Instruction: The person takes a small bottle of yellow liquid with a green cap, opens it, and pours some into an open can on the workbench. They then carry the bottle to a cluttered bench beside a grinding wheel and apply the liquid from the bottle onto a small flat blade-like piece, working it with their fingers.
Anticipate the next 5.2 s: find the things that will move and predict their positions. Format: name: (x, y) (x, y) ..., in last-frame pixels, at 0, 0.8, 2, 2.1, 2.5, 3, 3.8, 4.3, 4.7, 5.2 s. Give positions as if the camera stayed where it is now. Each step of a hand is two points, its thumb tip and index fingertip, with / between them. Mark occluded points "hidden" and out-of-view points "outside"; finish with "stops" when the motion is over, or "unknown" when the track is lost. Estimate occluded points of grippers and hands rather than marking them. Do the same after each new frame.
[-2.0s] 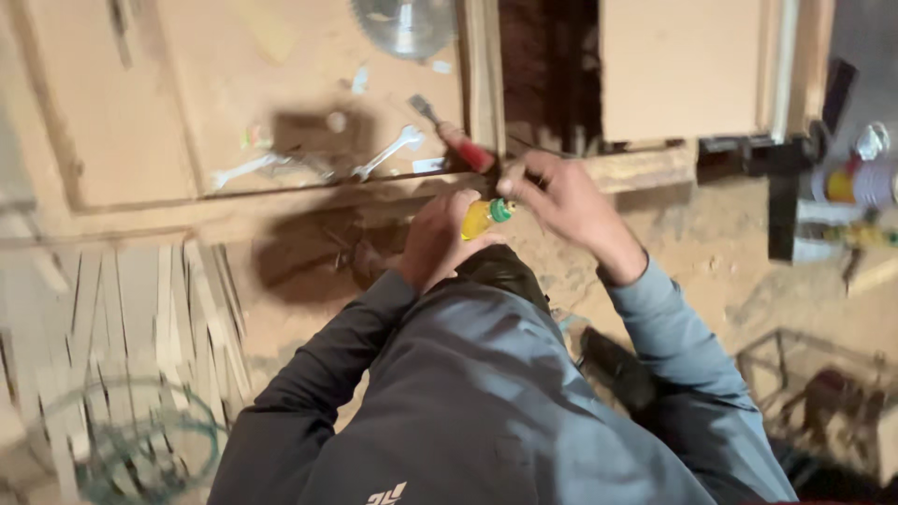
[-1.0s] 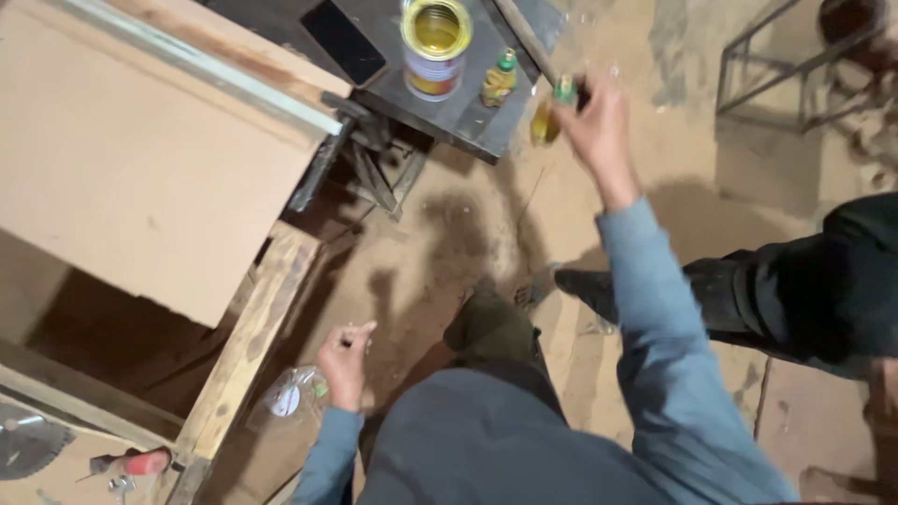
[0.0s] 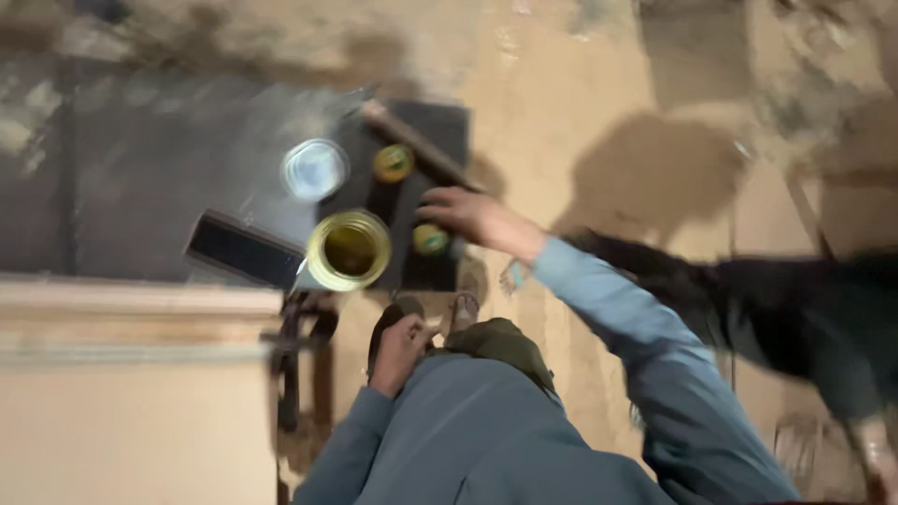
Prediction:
green nozzle cap: (452, 241) (511, 350) hidden hidden hidden hidden hidden hidden hidden hidden
left hand: (434, 329)/(427, 336) (503, 344)/(509, 340) (790, 469)/(787, 465) (800, 456)/(799, 454) (815, 455)/(806, 469) outside outside outside outside outside
right hand: (451, 226)/(424, 216) (514, 363)/(526, 346) (786, 471)/(786, 465) (821, 469)/(821, 463) outside outside outside outside outside outside

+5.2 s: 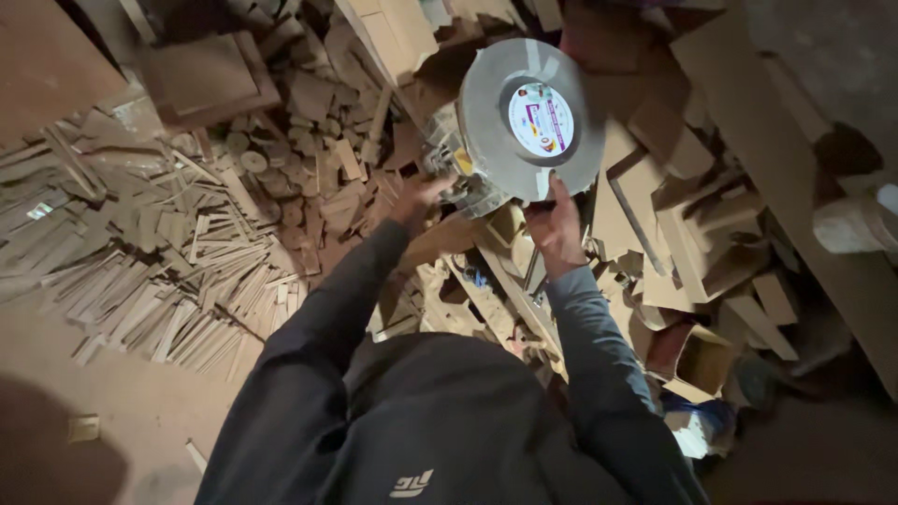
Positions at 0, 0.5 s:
large grey disc-shaped roll with white label: (535, 119) (564, 94)
left hand: (454, 174)/(454, 190) (549, 101)/(549, 104)
right hand: (555, 175)/(547, 168) (599, 152)/(581, 153)

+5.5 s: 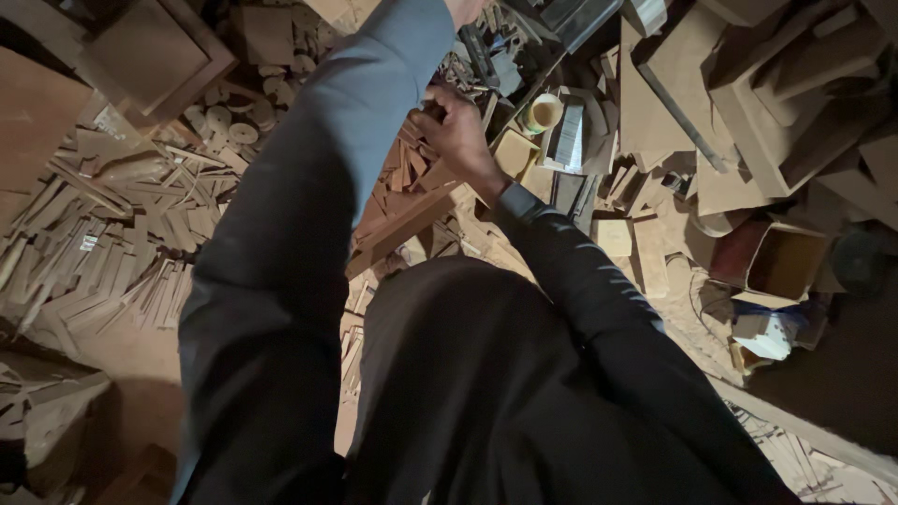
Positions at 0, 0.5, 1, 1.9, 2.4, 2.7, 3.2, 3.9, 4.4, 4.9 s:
green nozzle cap: hidden hidden hidden hidden (613, 424) (646, 459) (724, 421) (736, 422) hidden hidden
thin pointed metal file: hidden hidden hidden hidden hidden outside (708, 446) (725, 446) (718, 430) (708, 415)
right hand: (406, 105)/(405, 85) (416, 88)/(411, 73) (470, 269)/(462, 241) (603, 400)/(608, 397) (457, 470)/(444, 459) outside (669, 489)/(716, 463) (688, 475)/(738, 460) (686, 454)/(716, 432) (678, 442)/(696, 424)

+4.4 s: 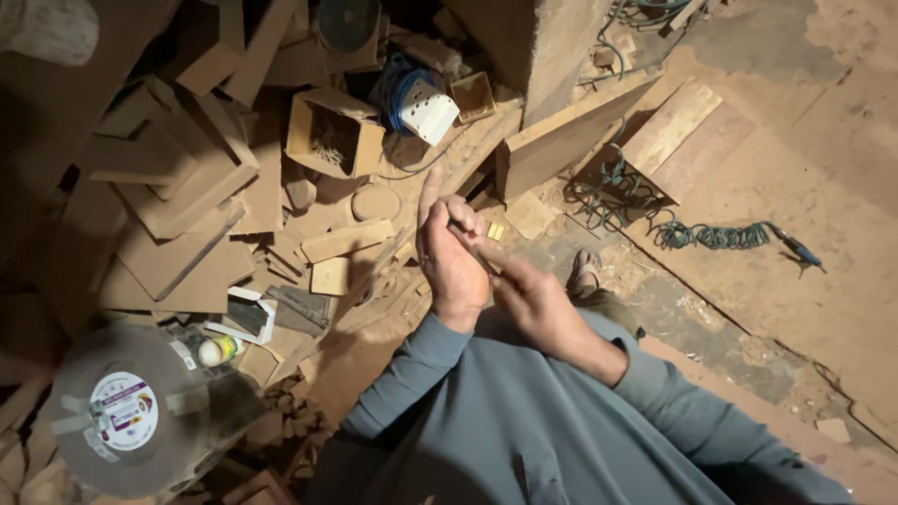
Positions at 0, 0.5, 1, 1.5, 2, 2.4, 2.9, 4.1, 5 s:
thin pointed metal file: (474, 244) (465, 244) (465, 243) (471, 240) (476, 238) (471, 263) (476, 274) (464, 244) (461, 253)
left hand: (437, 202)/(438, 165) (428, 203)/(423, 163) (428, 213)/(422, 173) (451, 213)/(457, 201) (441, 215)/(462, 217) (441, 220)/(462, 253) (407, 240)/(437, 265) (408, 213)/(449, 227) (430, 210)/(443, 240)
right hand: (497, 289)/(478, 244) (489, 287)/(477, 255) (502, 287)/(477, 246) (503, 283)/(483, 239) (507, 265)/(494, 239) (488, 275)/(480, 278) (484, 291)/(474, 280) (514, 281)/(491, 239) (496, 275)/(486, 250)

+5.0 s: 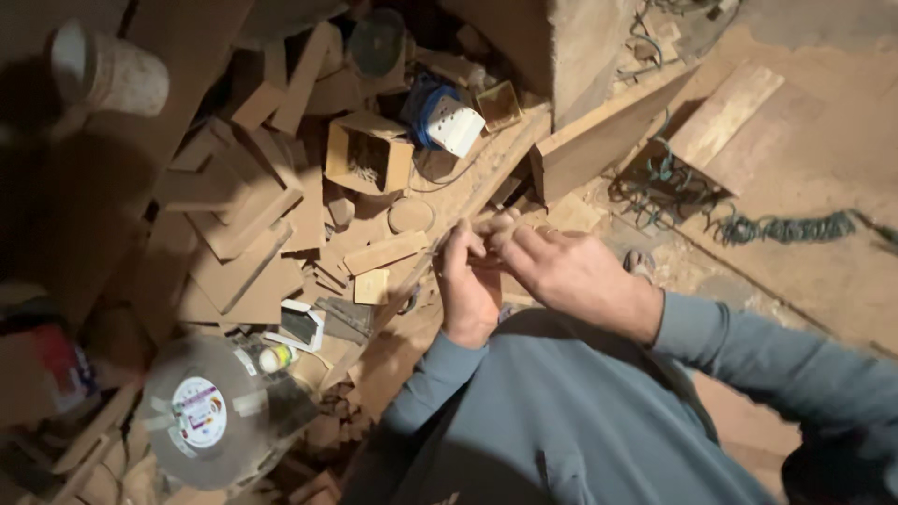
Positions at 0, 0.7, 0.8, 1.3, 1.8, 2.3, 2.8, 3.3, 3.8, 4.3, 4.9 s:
green nozzle cap: hidden hidden hidden hidden (473, 263) (437, 267) (402, 272) (419, 276) (427, 285) (424, 274) hidden
thin pointed metal file: (485, 261) (465, 259) (466, 265) (482, 274) (499, 283) (494, 304) (502, 300) (512, 295) (459, 283) (462, 281) (481, 258)
left hand: (454, 221)/(468, 249) (424, 228)/(448, 251) (432, 233)/(452, 261) (437, 233)/(462, 258) (464, 257)/(487, 222) (448, 275)/(470, 277) (364, 253)/(406, 262) (395, 249)/(432, 281) (400, 264)/(435, 287) (402, 260)/(400, 235) (446, 219)/(457, 196)
right hand: (520, 282)/(510, 257) (518, 282)/(493, 248) (520, 283)/(501, 255) (499, 276)/(508, 264) (515, 281)/(510, 306) (513, 306)/(513, 322) (601, 288)/(575, 277) (543, 304)/(527, 277) (532, 299)/(490, 256) (518, 309)/(484, 268) (541, 285)/(506, 252)

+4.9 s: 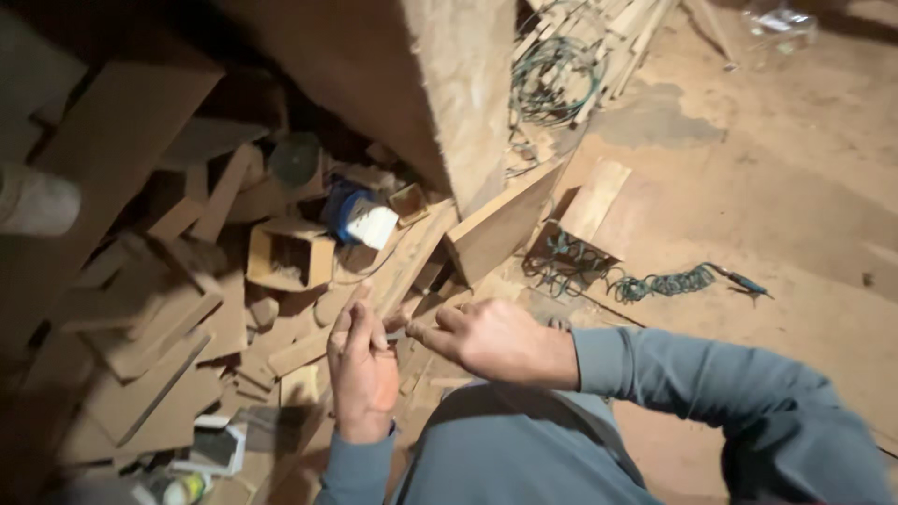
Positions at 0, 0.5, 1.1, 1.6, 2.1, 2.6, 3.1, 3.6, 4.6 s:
green nozzle cap: hidden hidden hidden (491, 331) (626, 328) hidden hidden hidden outside
thin pointed metal file: (397, 334) (435, 322) (452, 325) (523, 340) (709, 329) (892, 345) outside outside outside
left hand: (363, 304)/(372, 283) (412, 289)/(428, 275) (438, 294)/(456, 282) (498, 290)/(515, 333) (644, 307)/(625, 331) (791, 310)/(760, 315) outside/(890, 346) outside outside
right hand: (453, 351)/(418, 325) (485, 347)/(450, 317) (502, 350)/(469, 316) (571, 362)/(549, 330) (743, 351)/(743, 325) outside outside outside outside

